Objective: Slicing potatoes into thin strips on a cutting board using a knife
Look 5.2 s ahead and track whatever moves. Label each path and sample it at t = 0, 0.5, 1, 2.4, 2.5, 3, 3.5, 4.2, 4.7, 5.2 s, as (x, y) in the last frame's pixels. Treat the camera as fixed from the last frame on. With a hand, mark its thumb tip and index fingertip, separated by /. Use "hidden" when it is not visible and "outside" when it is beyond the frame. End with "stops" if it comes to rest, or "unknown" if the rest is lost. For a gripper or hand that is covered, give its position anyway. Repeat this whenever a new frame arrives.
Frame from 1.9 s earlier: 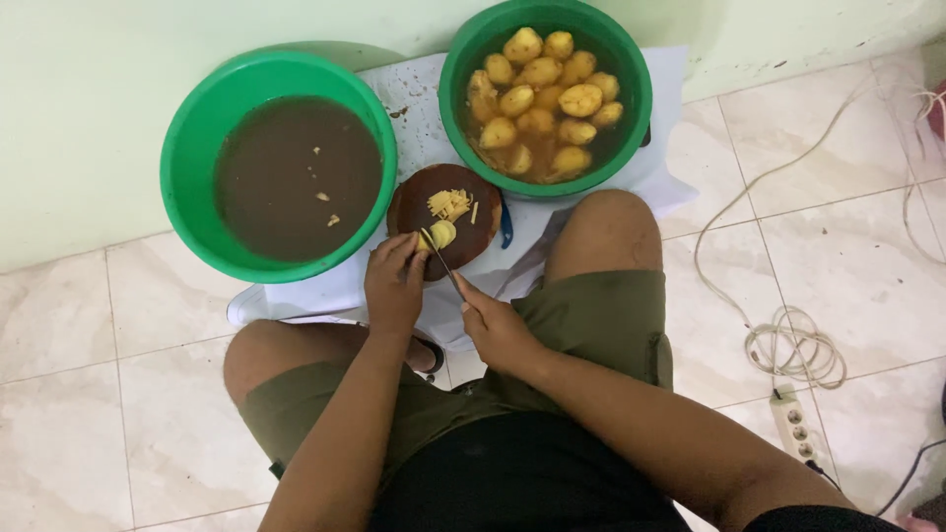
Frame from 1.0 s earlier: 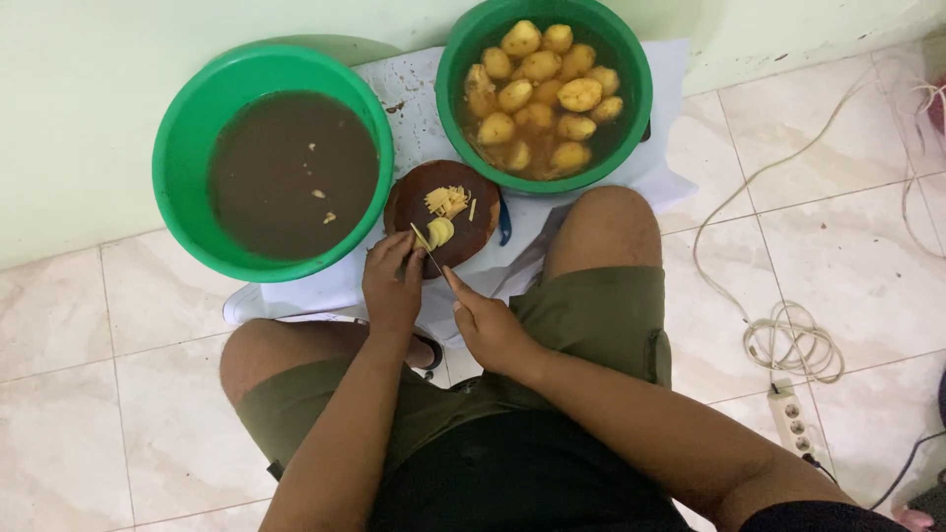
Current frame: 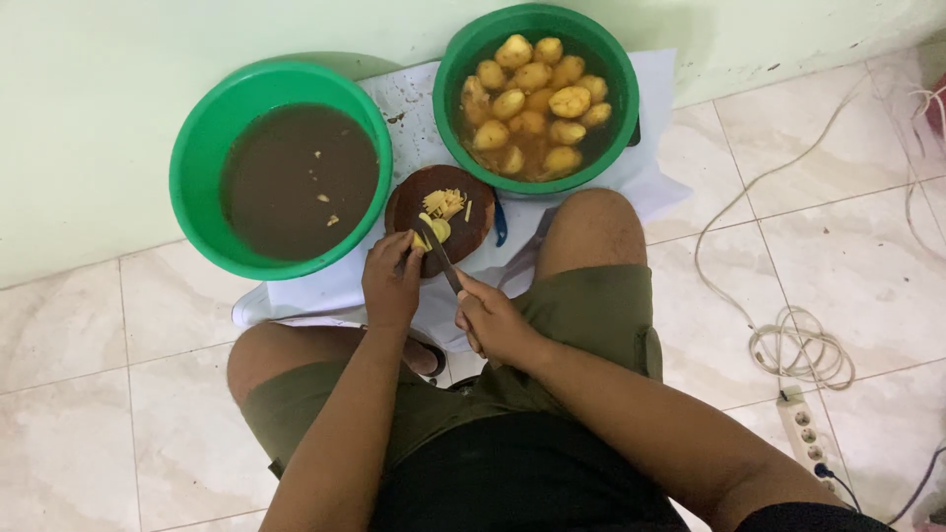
kitchen knife: (451, 273) (445, 277) (441, 278) (446, 271) (447, 272) (455, 285) (470, 296) (462, 265) (448, 263) (444, 252)
stack of potato slices: (439, 229) (439, 229) (439, 229) (439, 229) (439, 229) (439, 229) (439, 229) (432, 219) (415, 215) (415, 213)
left hand: (420, 250)/(414, 234) (414, 247)/(408, 231) (419, 249)/(412, 239) (417, 247)/(412, 234) (419, 247)/(414, 235) (426, 261)/(420, 249) (425, 271)/(422, 259) (417, 257)/(409, 232) (411, 248)/(413, 223) (411, 255)/(398, 224)
right hand: (467, 298)/(452, 269) (463, 313)/(451, 279) (461, 309)/(443, 274) (465, 300)/(449, 272) (465, 302)/(448, 271) (466, 314)/(452, 286) (483, 319)/(473, 296) (472, 292)/(458, 272) (449, 289)/(454, 253) (460, 279)/(448, 240)

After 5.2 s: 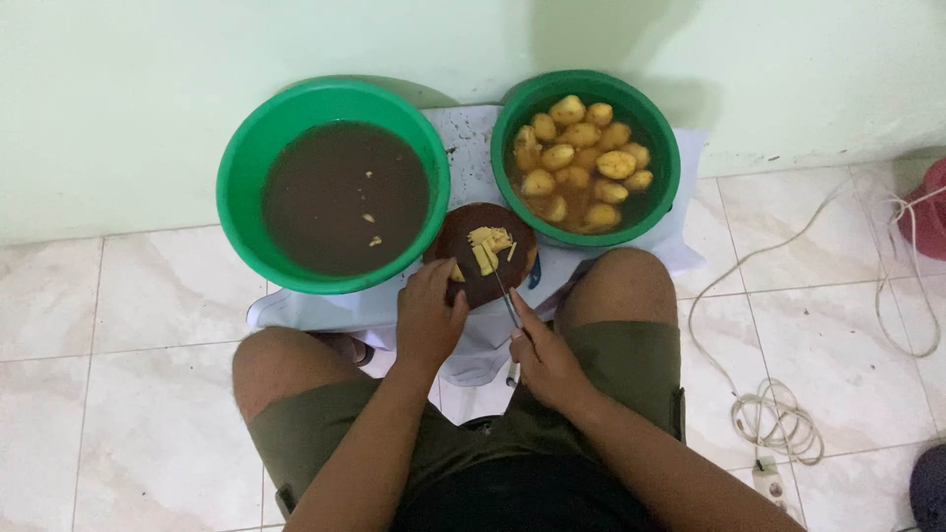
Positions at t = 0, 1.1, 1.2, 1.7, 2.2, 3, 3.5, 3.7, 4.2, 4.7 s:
kitchen knife: (508, 301) (484, 300) stops
right hand: (523, 331)/(514, 289) (504, 343)/(487, 303) (503, 338)/(484, 290) (503, 346)/(482, 301) (499, 346)/(479, 301) (503, 346)/(483, 300) (499, 347)/(480, 300) (498, 346)/(479, 297) (500, 346)/(483, 301) (502, 339)/(484, 293)

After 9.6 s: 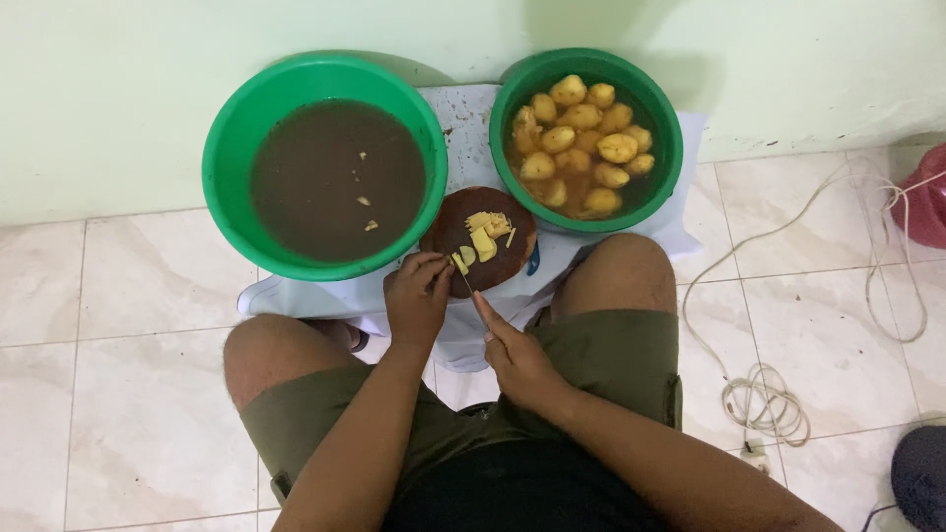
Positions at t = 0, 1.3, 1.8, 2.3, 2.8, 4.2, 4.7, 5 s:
kitchen knife: (473, 294) (494, 293) (508, 275) (535, 291) (554, 252) (512, 285) (527, 264) (523, 278)
left hand: (451, 267)/(449, 266) (460, 263)/(459, 262) (475, 287)/(485, 263) (456, 274)/(453, 248) (460, 263)/(462, 246) (441, 263)/(443, 267) (460, 251)/(450, 240) (450, 267)/(452, 254)
right hand: (492, 333)/(472, 285) (508, 329)/(488, 283) (529, 309)/(518, 283) (560, 331)/(541, 297) (569, 304)/(562, 258) (521, 313)/(510, 276) (535, 299)/(528, 261) (529, 304)/(521, 265)

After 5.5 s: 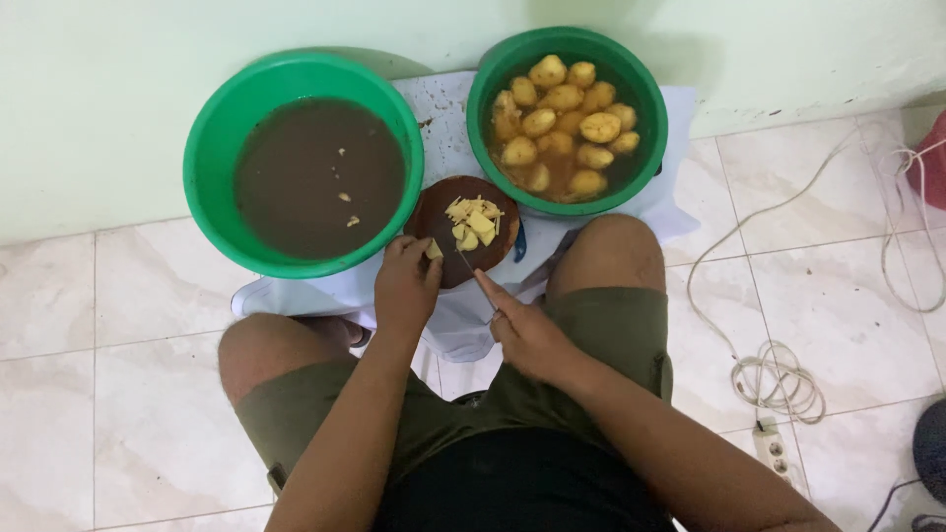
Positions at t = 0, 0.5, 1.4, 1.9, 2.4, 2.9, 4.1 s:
left hand: (436, 262)/(426, 241) (438, 263)/(431, 250) (444, 266)/(437, 255) (440, 265)/(435, 254) (439, 266)/(435, 253) (438, 269)/(433, 259) (434, 266)/(429, 259)

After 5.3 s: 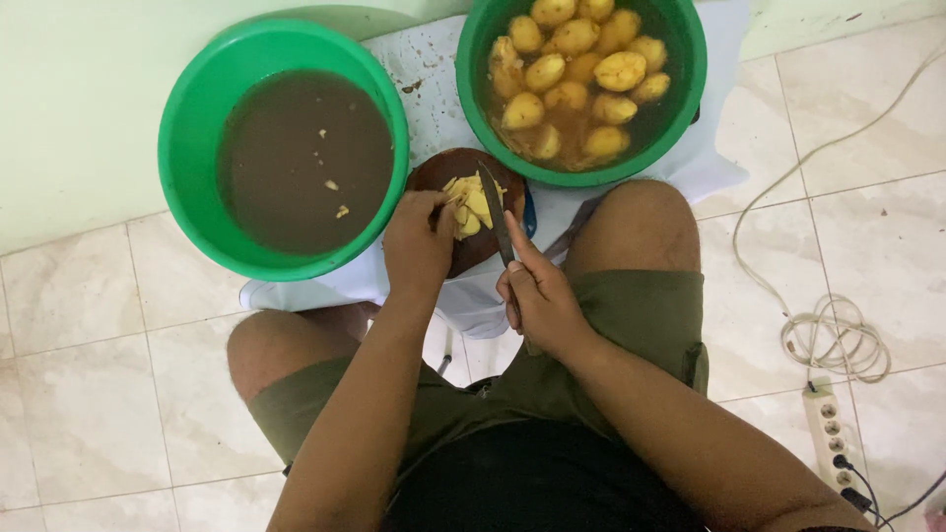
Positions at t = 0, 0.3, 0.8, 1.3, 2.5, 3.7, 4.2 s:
kitchen knife: (504, 239) (512, 237) (509, 230) (449, 266) (446, 269) (464, 245) (472, 260)
left hand: (450, 210)/(447, 202) (446, 207)/(442, 185) (453, 218)/(451, 211) (418, 252)/(411, 246) (424, 251)/(420, 249) (440, 226)/(438, 217) (430, 230)/(436, 219)
right hand: (519, 268)/(509, 215) (526, 260)/(518, 207) (526, 258)/(517, 207) (482, 307)/(453, 264) (480, 311)/(449, 269) (489, 288)/(466, 244) (499, 310)/(477, 273)

